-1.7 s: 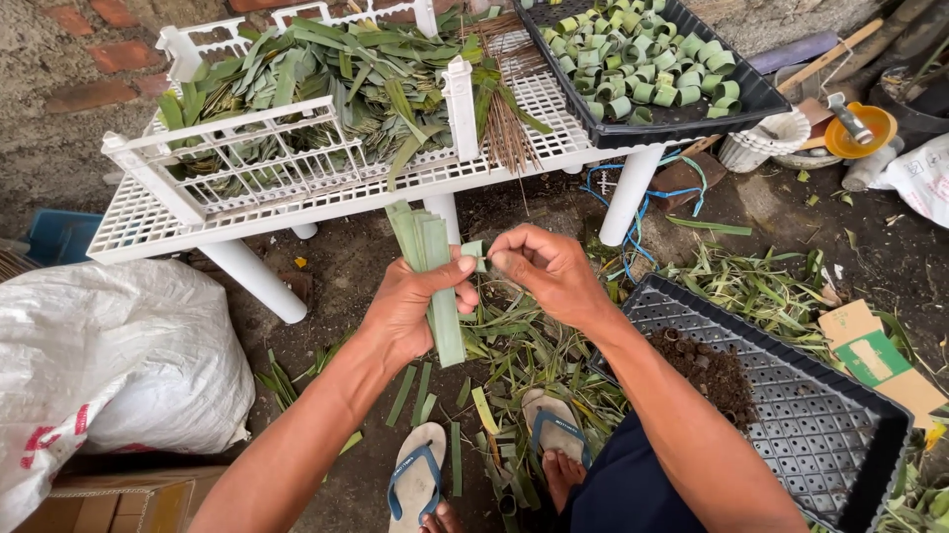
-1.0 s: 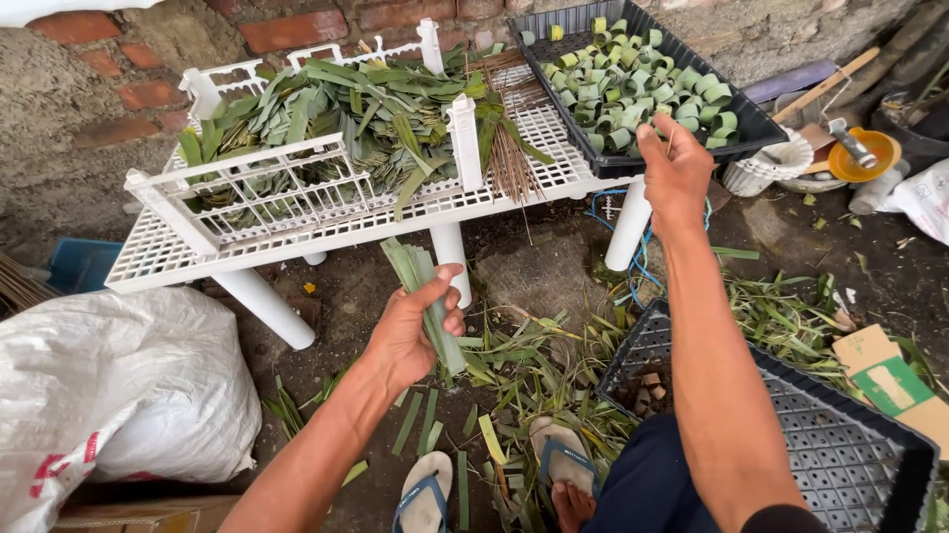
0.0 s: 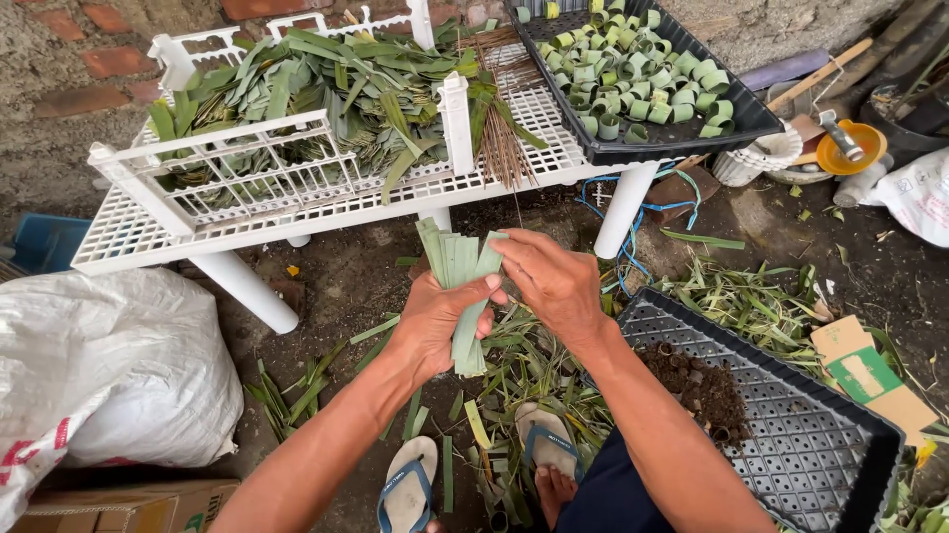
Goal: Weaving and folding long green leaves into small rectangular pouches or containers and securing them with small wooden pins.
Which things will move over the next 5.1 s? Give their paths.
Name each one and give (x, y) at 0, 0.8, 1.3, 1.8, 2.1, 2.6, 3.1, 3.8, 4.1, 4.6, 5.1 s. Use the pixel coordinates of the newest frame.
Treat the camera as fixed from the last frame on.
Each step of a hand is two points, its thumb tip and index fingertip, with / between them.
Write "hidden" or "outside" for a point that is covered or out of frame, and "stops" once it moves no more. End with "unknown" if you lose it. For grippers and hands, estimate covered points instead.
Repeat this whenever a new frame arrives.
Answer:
bundle of green leaf strips: (457, 289) (435, 304) (441, 305) (429, 301) (435, 300) (420, 298) (413, 294) (440, 297) (469, 309) (426, 288) (429, 300)
green leaf strip ring: (480, 281) (493, 276) (481, 295) (479, 294) (480, 295) (462, 285) (456, 275) (467, 277) (476, 275) (473, 272) (475, 288)
thin wooden stick: (519, 212) (513, 218) hidden hidden hidden (515, 284) (505, 305) (483, 298) (485, 296) (490, 293) hidden
left hand: (503, 281)/(497, 277) (472, 290)/(480, 285) (462, 305)/(469, 268) (479, 292)/(468, 293) (485, 296)/(477, 300) (464, 281)/(456, 277) (458, 274)/(455, 271) (464, 294)/(468, 295) (475, 305)/(477, 285) (472, 286)/(469, 275) (475, 295)/(474, 290)
right hand: (503, 255)/(487, 242) (495, 267)/(491, 251) (483, 294)/(486, 281) (489, 285)/(483, 281) (488, 288)/(483, 281) (514, 260)/(495, 245) (487, 298)/(480, 274) (483, 307)/(472, 284) (489, 299)/(478, 282) (498, 293)/(486, 285) (498, 288)/(482, 290)

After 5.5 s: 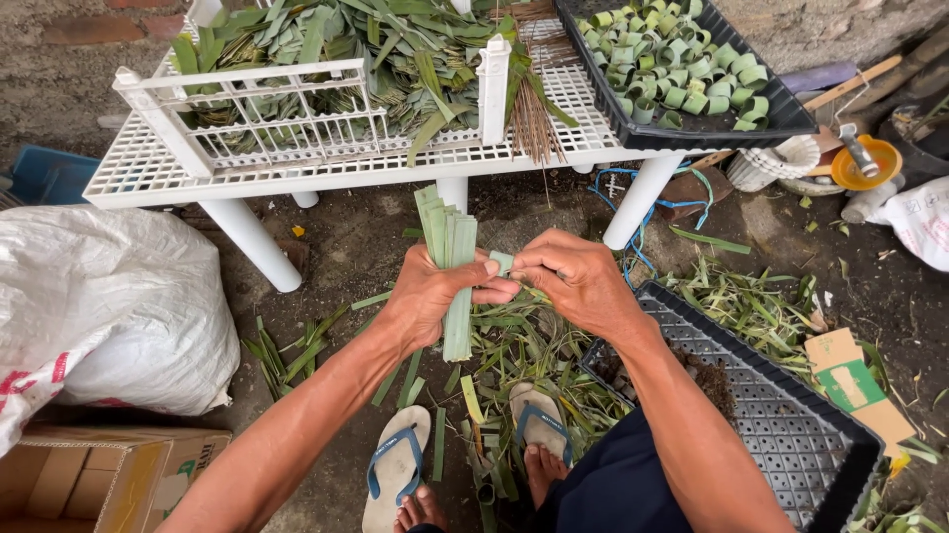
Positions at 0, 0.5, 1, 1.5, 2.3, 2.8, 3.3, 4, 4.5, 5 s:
bundle of green leaf strips: (452, 266) (446, 270) (448, 267) (496, 239) (459, 245) (438, 252) (487, 241) (488, 251) stops
green leaf strip ring: (500, 262) (492, 266) (496, 253) (513, 231) (503, 231) hidden hidden hidden hidden hidden
left hand: (502, 269)/(501, 265) (492, 271)/(491, 268) (497, 262)/(494, 258) (505, 254)/(506, 248) (502, 245)/(500, 243) (469, 236)/(473, 228) (520, 233)/(521, 224) (532, 246)/(530, 253) (537, 263)/(528, 270) (538, 265)/(529, 272)
right hand: (521, 265)/(509, 268) (509, 271)/(496, 270) (513, 259)/(504, 251) (518, 248)/(513, 240) (518, 244)/(517, 244) (679, 108)/(702, 93) (540, 220)/(541, 180) (540, 218)/(529, 210) (544, 224)/(538, 197) (552, 222)/(560, 190)

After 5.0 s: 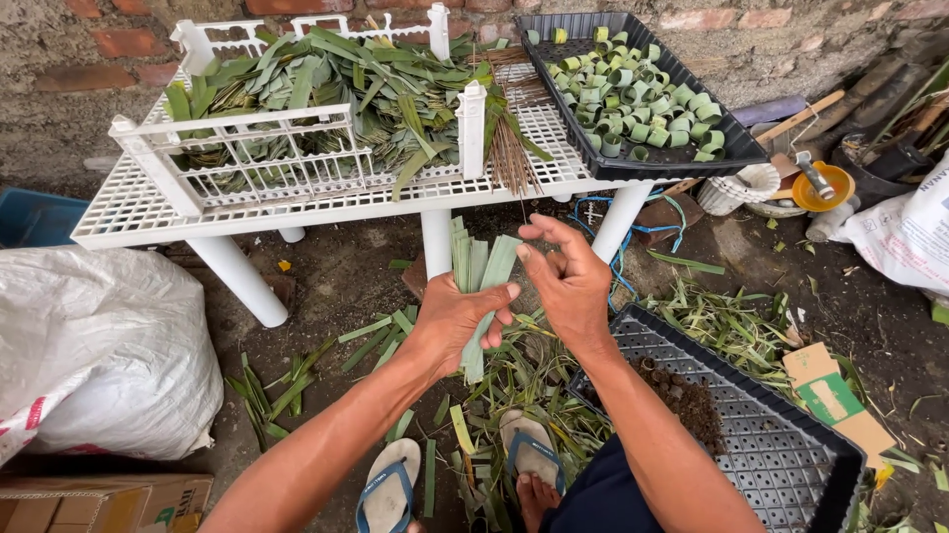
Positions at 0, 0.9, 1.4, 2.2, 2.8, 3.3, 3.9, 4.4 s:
bundle of green leaf strips: (469, 281) (463, 272) (453, 267) (455, 277) (453, 283) (434, 273) (457, 271) (468, 278)
green leaf strip ring: (492, 287) (493, 297) (512, 266) (504, 281) (498, 286) (479, 266) (490, 260) (494, 262)
thin wooden stick: (525, 216) (524, 212) (524, 224) hidden hidden (505, 276) stops
left hand: (517, 290)/(509, 297) (507, 274)/(506, 284) (490, 265)/(496, 253) (485, 270)/(499, 266) (500, 284)/(491, 288) (479, 266)/(476, 263) (491, 273)/(492, 268) (487, 279)/(489, 275)
right hand: (530, 250)/(535, 219) (526, 257)/(515, 247) (523, 264)/(519, 248) (517, 274)/(508, 264) (511, 277)/(504, 277) (506, 287)/(498, 262) (506, 294)/(502, 270) (507, 293)/(497, 272)

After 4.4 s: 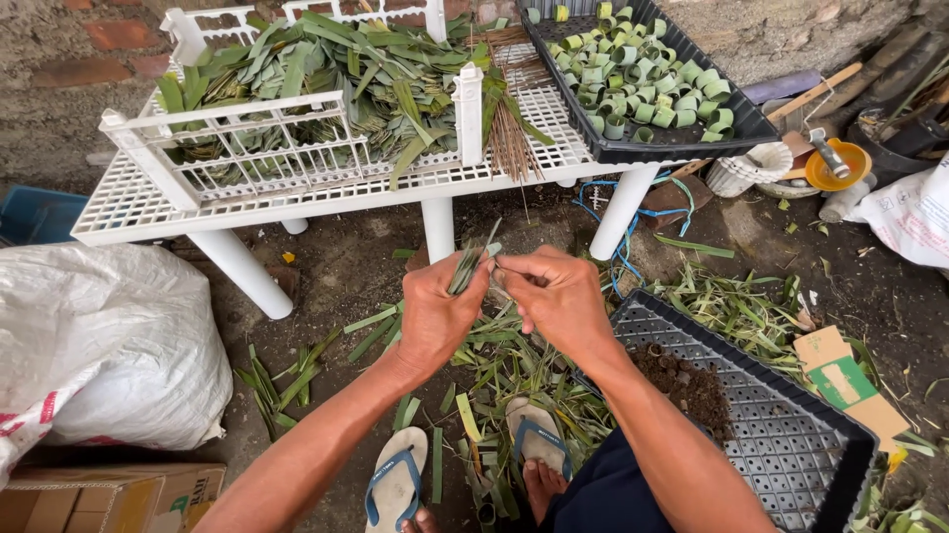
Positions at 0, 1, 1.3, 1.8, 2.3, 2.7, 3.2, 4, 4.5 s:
bundle of green leaf strips: (467, 266) (448, 247) (443, 247) (460, 273) (452, 271) (461, 247) (440, 269) (445, 255) (432, 243)
green leaf strip ring: (492, 250) (498, 244) (498, 244) (511, 269) (503, 269) (492, 251) (482, 254) (488, 238) (575, 175)
thin wooden stick: (505, 265) (511, 259) (510, 261) (517, 241) (524, 223) (529, 208) (527, 204) (530, 220) (516, 251)
left hand: (486, 267)/(488, 263) (493, 258)/(493, 247) (492, 257)/(493, 248) (513, 272)/(511, 271) (503, 274)/(502, 270) (497, 266)/(493, 264) (483, 265)/(482, 263) (490, 255)/(492, 253) (467, 224)/(475, 219)
right hand: (506, 282)/(496, 260) (516, 263)/(509, 258) (522, 263)/(509, 258) (529, 267)/(517, 265) (518, 276)/(509, 269) (509, 264)/(503, 258) (506, 256)/(493, 253) (501, 250)/(504, 245) (599, 181)/(580, 188)

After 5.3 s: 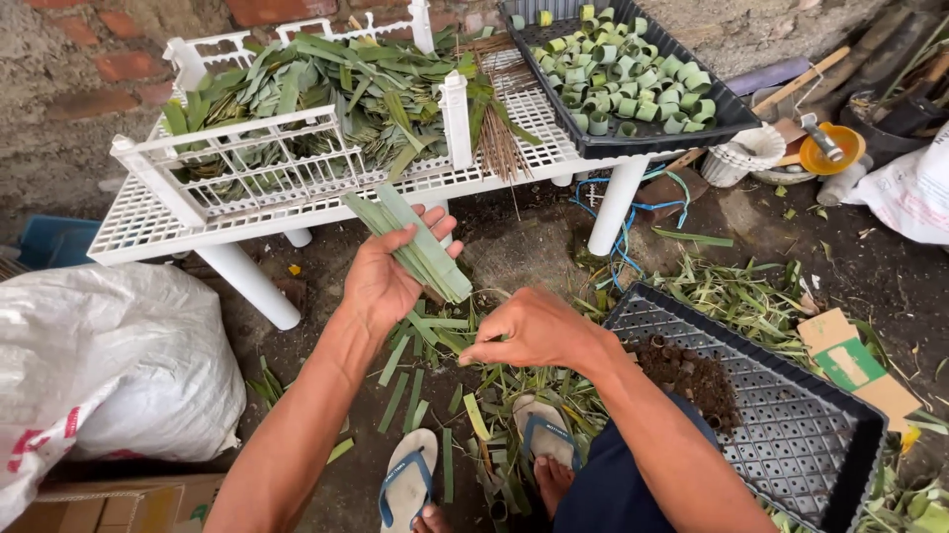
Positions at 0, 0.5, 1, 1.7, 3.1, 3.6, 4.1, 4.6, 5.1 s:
bundle of green leaf strips: (411, 244) (419, 250) (450, 267) (461, 274) (447, 267) (427, 263) (430, 262) (453, 263) (470, 282)
green leaf strip ring: hidden hidden (485, 263) (503, 271) (485, 277) (466, 260) (468, 260) (476, 260) (476, 262)
thin wooden stick: (491, 293) (506, 247) (520, 202) (520, 204) hidden (497, 257) (486, 273) (492, 274) hidden
left hand: (417, 231)/(424, 211) (445, 255)/(445, 243) (490, 269)/(488, 266) (498, 297)/(491, 296) (488, 274)/(480, 279) (470, 260)/(465, 262) (471, 266)/(467, 265) (478, 274)/(478, 282) (471, 284)/(484, 287)
right hand: (472, 349)/(478, 357) (486, 281)/(486, 284) (507, 242)/(498, 229) (527, 231)/(522, 222) (499, 272)/(489, 263) (508, 263)/(490, 241) (489, 280)/(486, 262) (491, 286)/(488, 266) (487, 285)/(486, 280)

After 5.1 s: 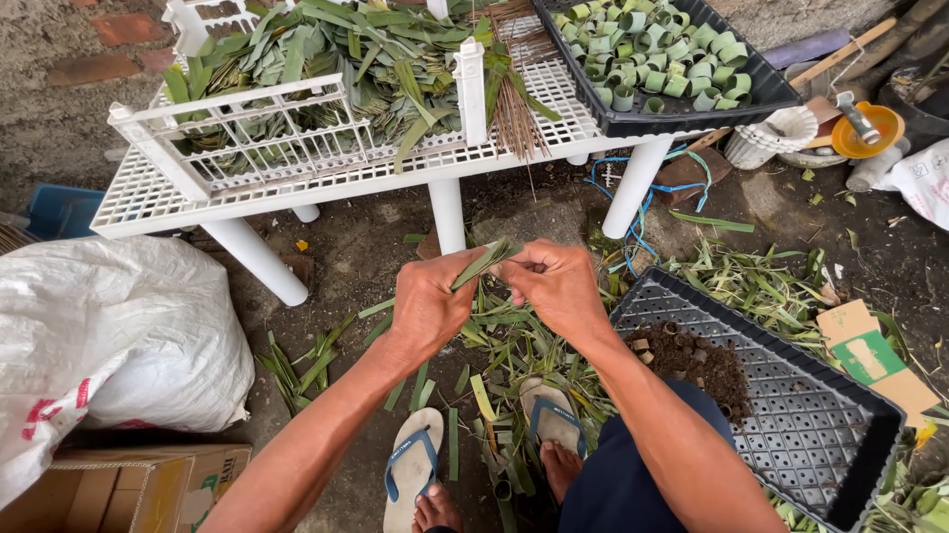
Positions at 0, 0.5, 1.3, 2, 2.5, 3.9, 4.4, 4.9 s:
bundle of green leaf strips: (479, 265) (444, 239) (448, 258) (443, 262) (473, 252) (443, 244) (411, 257) (421, 243)
green leaf strip ring: (486, 245) (486, 247) (496, 265) (489, 275) (488, 253) (490, 235) hidden hidden
thin wooden stick: hidden hidden hidden hidden hidden (531, 192) (528, 177) (525, 164)
left hand: (480, 268)/(493, 271) (479, 256)/(483, 242) (499, 270)/(497, 264) (489, 282)/(487, 277) (482, 277)/(483, 272) (489, 249)/(487, 245) (425, 251)/(437, 234) (448, 234)/(451, 232)
right hand: (497, 269)/(496, 263) (503, 266)/(500, 254) (514, 267)/(501, 262) (505, 283)/(493, 274) (496, 266)/(490, 259) (503, 253)/(502, 248) (623, 177)/(624, 160) (531, 189)/(516, 184)

